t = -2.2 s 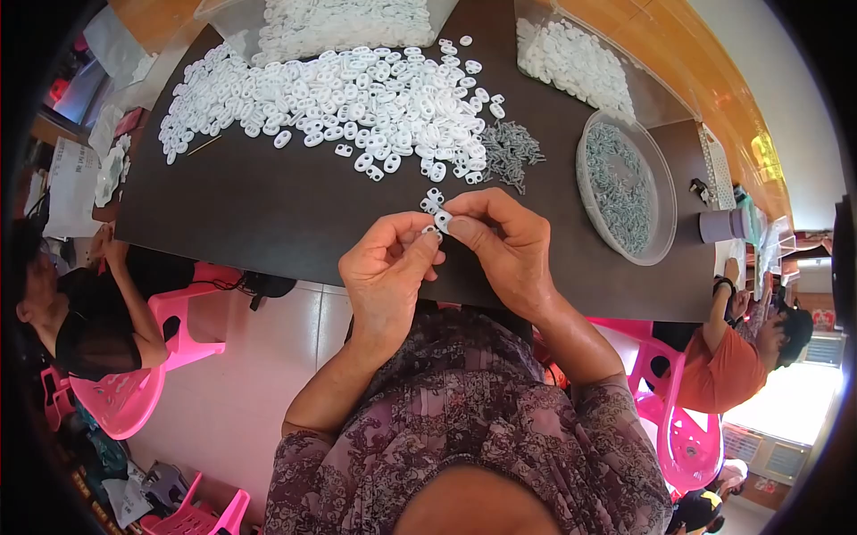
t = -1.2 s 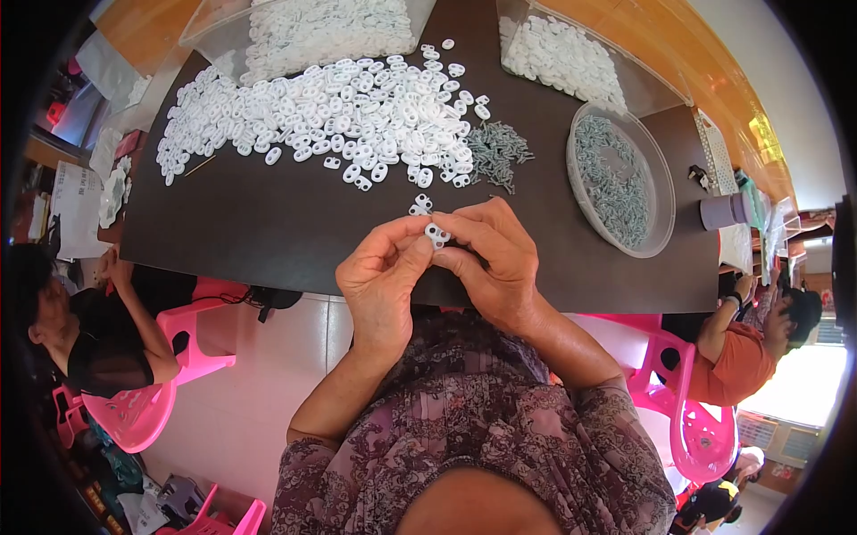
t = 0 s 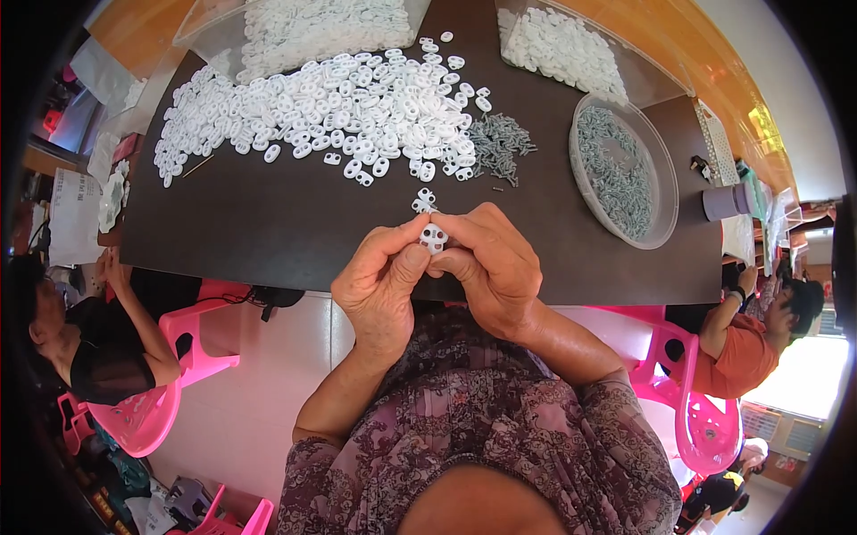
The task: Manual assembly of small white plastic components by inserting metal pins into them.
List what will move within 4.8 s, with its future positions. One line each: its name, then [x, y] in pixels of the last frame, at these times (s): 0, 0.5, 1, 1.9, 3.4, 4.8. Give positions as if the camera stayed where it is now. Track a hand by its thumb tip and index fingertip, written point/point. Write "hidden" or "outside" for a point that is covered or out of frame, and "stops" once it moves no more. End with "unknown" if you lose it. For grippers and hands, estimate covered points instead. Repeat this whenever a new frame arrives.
white oval plastic shell: [434, 235] [427, 243] [426, 249] [418, 247] hidden hidden
white two-hole plastic insert: [420, 206] [420, 206] [420, 206] [420, 206] [420, 206] [393, 218]
left hand: [425, 249]/[423, 218] [416, 258]/[415, 229] [412, 265]/[412, 241] [402, 258]/[405, 241] [364, 231]/[358, 199] [392, 228]/[390, 214]
right hand: [438, 253]/[438, 214] [427, 260]/[436, 224] [419, 262]/[432, 231] [417, 255]/[423, 232] [585, 92]/[592, 72] [439, 204]/[444, 202]

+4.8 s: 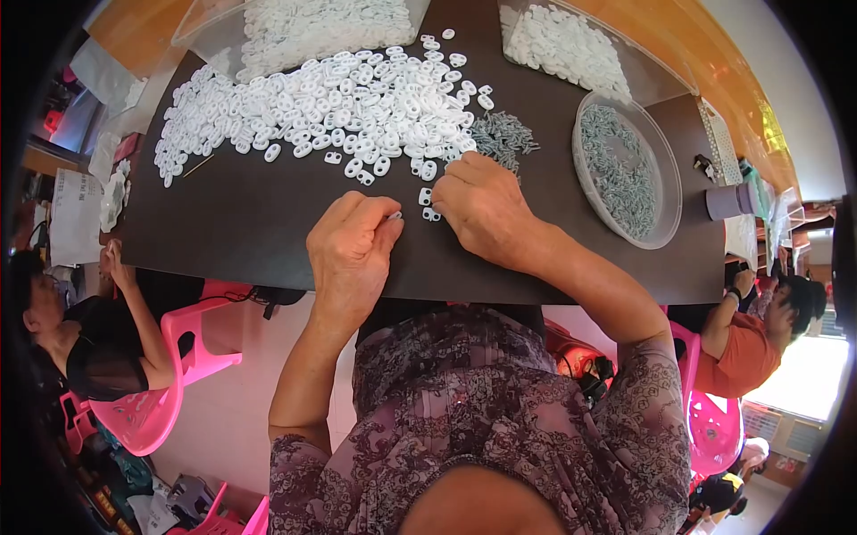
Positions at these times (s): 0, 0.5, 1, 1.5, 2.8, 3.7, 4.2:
white two-hole plastic insert: [395, 217] [392, 215] [409, 221] [422, 229] [417, 239] [418, 242] [407, 238]
small metal spring pin: hidden hidden [441, 217] [436, 227] [432, 239] [427, 239] [419, 234]
left hand: [394, 227]/[393, 213] [400, 219]/[392, 211] [412, 221]/[416, 212] [417, 227]/[426, 218] [421, 239]/[423, 227] [423, 243]/[423, 236] [411, 239]/[415, 229]
right hand: [442, 202]/[447, 201] [454, 203]/[458, 201] [458, 217]/[459, 210] [452, 230]/[449, 217] [443, 242]/[443, 229] [433, 247]/[434, 232] [428, 234]/[430, 224]

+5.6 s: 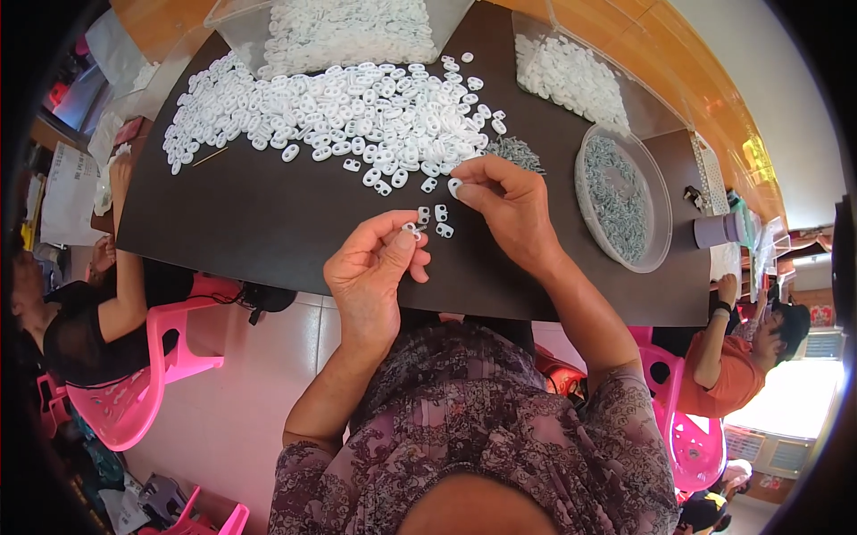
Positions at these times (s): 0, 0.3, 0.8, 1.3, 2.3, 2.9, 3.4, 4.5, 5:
white two-hole plastic insert: [410, 230] [422, 223] [424, 232] [427, 239] [431, 240] [440, 240] [448, 242] [450, 254] [446, 258]
white oval plastic shell: [455, 187] [454, 204] [449, 216] [444, 222] [440, 227] [443, 232] [449, 233] [453, 243] [450, 245]
left hand: [408, 232]/[410, 214] [419, 224]/[422, 213] [423, 233]/[427, 219] [429, 240]/[429, 225] [429, 240]/[430, 225] [438, 242]/[434, 213] [435, 237]/[436, 213] [442, 253]/[439, 221] [436, 253]/[434, 225]
right hand: [463, 192]/[461, 178] [463, 205]/[456, 189] [458, 219]/[448, 203] [454, 221]/[444, 209] [450, 231]/[445, 216] [457, 235]/[450, 221] [455, 251]/[449, 217] [456, 258]/[456, 229] [449, 265]/[456, 229]

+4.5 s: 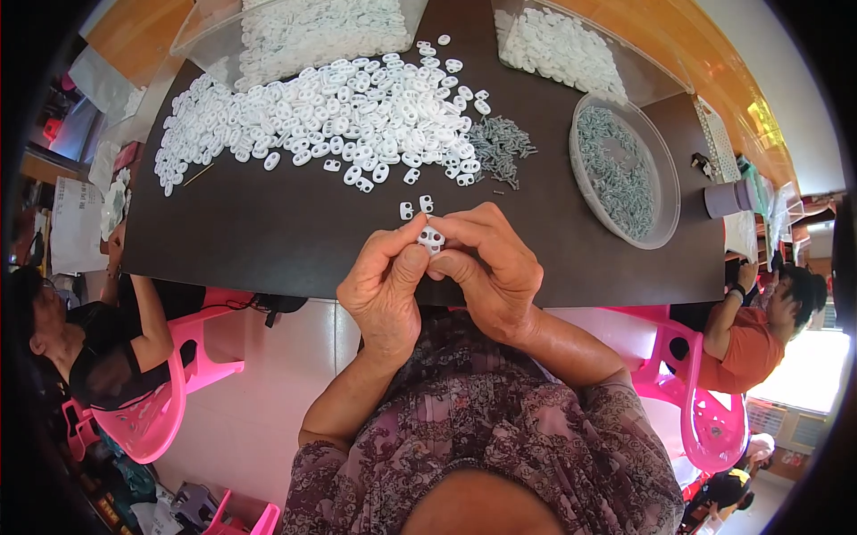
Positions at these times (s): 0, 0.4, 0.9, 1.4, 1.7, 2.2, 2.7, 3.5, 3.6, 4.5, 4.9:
white two-hole plastic insert: [433, 247] [429, 251] [428, 256] [430, 254] [434, 256] [433, 262] [433, 265] [434, 265] [434, 267] [427, 272] [412, 270]
white oval plastic shell: [431, 237] [428, 239] [427, 244] [427, 242] [432, 246] [430, 252] [431, 254] [433, 259] [433, 260] [427, 266] [410, 258]
left hand: [423, 248]/[418, 215] [418, 248]/[413, 219] [418, 254]/[413, 221] [419, 255]/[414, 225] [423, 258]/[422, 229] [418, 262]/[416, 234] [422, 267]/[421, 241] [423, 271]/[422, 245] [422, 271]/[421, 246] [411, 278]/[415, 259] [388, 263]/[397, 247]
right hand: [442, 250]/[437, 220] [435, 258]/[436, 221] [432, 263]/[435, 225] [430, 267]/[433, 222] [431, 265]/[437, 229] [431, 268]/[438, 230] [427, 274]/[438, 234] [427, 268]/[439, 239] [426, 268]/[439, 243] [422, 271]/[432, 246] [411, 272]/[419, 241]

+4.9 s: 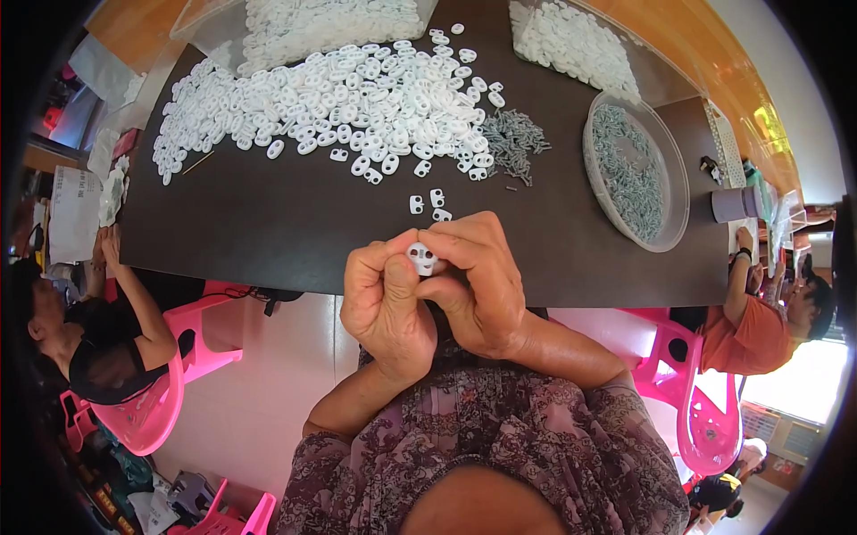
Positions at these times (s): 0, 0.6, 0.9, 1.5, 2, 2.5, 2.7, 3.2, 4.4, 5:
white two-hole plastic insert: [423, 267] [423, 276] [420, 271] [425, 258] [456, 227] hidden hidden hidden hidden hidden
white oval plastic shell: [420, 254] [420, 267] [419, 263] [424, 253] [457, 223] hidden hidden hidden hidden hidden
white two-hole plastic insert: [416, 205] [416, 205] [416, 205] [416, 205] [416, 205] [416, 205] [417, 208] [418, 217] [446, 232] [440, 237]
small metal spring pin: [512, 189] [512, 189] [512, 189] [512, 189] [512, 189] [512, 189] [512, 189] [512, 187] [459, 234] [451, 239]
left hand: [397, 259]/[407, 242] [405, 278]/[406, 252] [402, 270]/[404, 248] [404, 253]/[410, 237] [426, 242]/[425, 207] [398, 213]/[397, 191] [411, 205]/[415, 185] [418, 221]/[406, 218] [445, 233]/[448, 228] [441, 237]/[445, 232]
right hand: [421, 269]/[432, 237] [421, 277]/[428, 249] [422, 273]/[426, 246] [426, 260]/[428, 236] [472, 227]/[476, 208] [630, 7]/[630, 2] [563, 62]/[555, 50] [525, 182]/[524, 170] [473, 234]/[471, 215] [463, 238]/[462, 222]

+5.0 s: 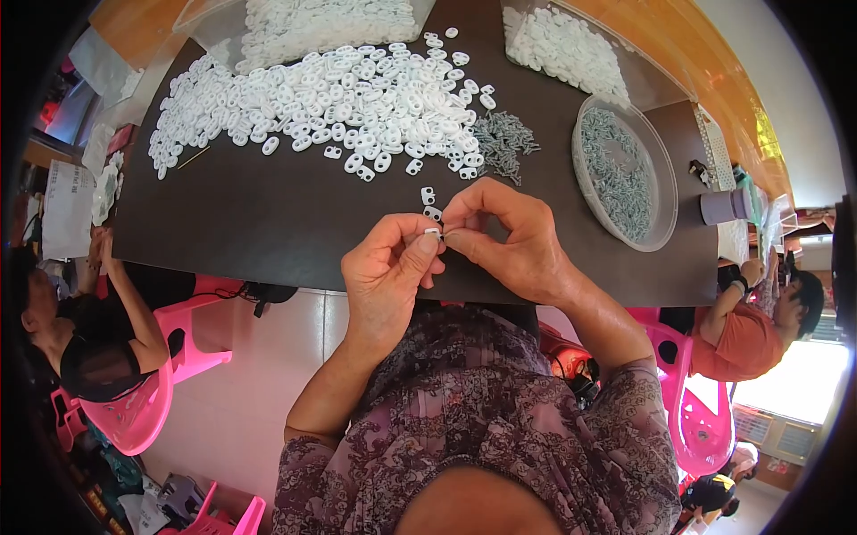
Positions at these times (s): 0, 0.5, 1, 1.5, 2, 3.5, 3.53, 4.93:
white two-hole plastic insert: [431, 233] [424, 236] [369, 216] [360, 217] [407, 228] [407, 230] [407, 230] [415, 235]
small metal spring pin: [442, 235] [433, 236] [387, 214] [375, 209] [416, 217] hidden hidden hidden
white oval plastic shell: [383, 162] [383, 162] [383, 162] [393, 178] [424, 206] [409, 218] [409, 218] [415, 223]
left hand: [432, 234]/[435, 229] [427, 239]/[431, 236] [374, 218]/[377, 199] [363, 217]/[369, 200] [404, 224]/[411, 211] [405, 231]/[394, 197] [405, 231]/[395, 196] [404, 235]/[403, 203]
right hand: [453, 236]/[453, 220] [438, 241]/[441, 225] [407, 170]/[397, 159] [413, 178]/[398, 172] [434, 204]/[424, 195] [427, 214]/[412, 204] [427, 214]/[412, 204] [424, 247]/[419, 214]

